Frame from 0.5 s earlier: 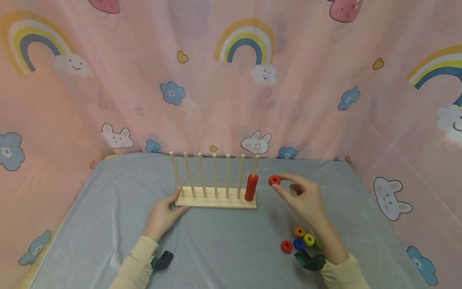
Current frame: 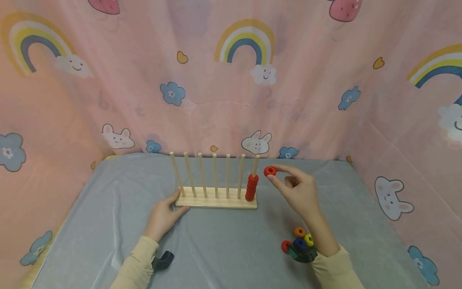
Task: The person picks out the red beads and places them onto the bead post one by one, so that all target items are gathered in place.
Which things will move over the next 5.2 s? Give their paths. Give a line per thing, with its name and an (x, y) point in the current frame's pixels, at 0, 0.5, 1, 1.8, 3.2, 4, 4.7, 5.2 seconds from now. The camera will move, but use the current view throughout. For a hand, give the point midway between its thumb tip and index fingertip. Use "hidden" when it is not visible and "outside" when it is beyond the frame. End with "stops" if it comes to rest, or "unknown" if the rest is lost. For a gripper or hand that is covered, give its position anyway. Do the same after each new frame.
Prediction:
red wooden bead: (270, 172) (266, 163) (264, 156) (258, 155) (257, 158) (254, 173) stops
right hand: (275, 172) (272, 163) (269, 157) (262, 156) (263, 158) (266, 158) (298, 201) (287, 238)

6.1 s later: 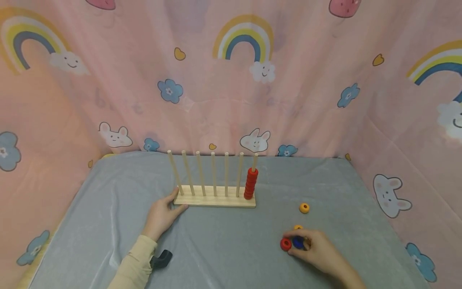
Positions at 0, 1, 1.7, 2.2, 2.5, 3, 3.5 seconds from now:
red wooden bead: (286, 244) (286, 210) (268, 172) (262, 153) (259, 154) (256, 154) (255, 159)
right hand: (290, 243) (289, 210) (272, 173) (267, 154) (264, 154) (261, 154) (261, 159)

